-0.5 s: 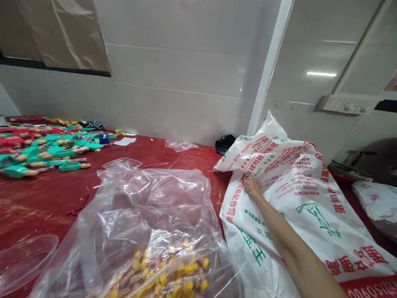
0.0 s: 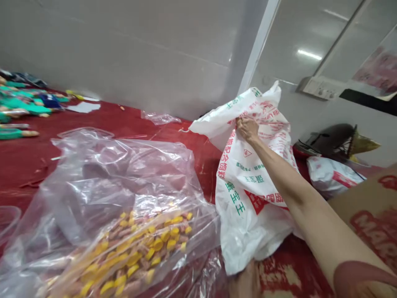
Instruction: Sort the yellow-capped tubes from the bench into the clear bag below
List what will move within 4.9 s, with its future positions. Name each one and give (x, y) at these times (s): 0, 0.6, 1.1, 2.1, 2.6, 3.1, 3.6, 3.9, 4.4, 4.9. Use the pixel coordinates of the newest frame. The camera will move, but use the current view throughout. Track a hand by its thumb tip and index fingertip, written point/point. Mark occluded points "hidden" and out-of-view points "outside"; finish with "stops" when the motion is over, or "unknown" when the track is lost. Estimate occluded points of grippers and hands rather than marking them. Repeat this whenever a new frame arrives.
white woven sack with red and green print: (251, 170) (247, 176) (257, 180) (280, 189) stops
left hand: (261, 271)/(258, 261) (255, 263)/(256, 250) (260, 280)/(264, 278) (159, 280)/(167, 271) outside/(186, 282) outside outside outside outside outside
right hand: (239, 118)/(239, 127) (272, 255)/(280, 266) (252, 217)/(248, 219) (286, 296)/(277, 284) outside/(282, 285) outside outside outside outside (289, 277)/(281, 261)

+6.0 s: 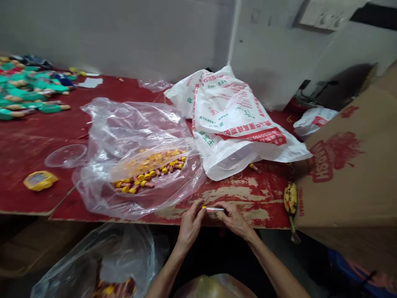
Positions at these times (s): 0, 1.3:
left hand: (208, 208)/(207, 200) (184, 222)/(184, 218)
right hand: (217, 211)/(212, 209) (207, 229)/(197, 222)

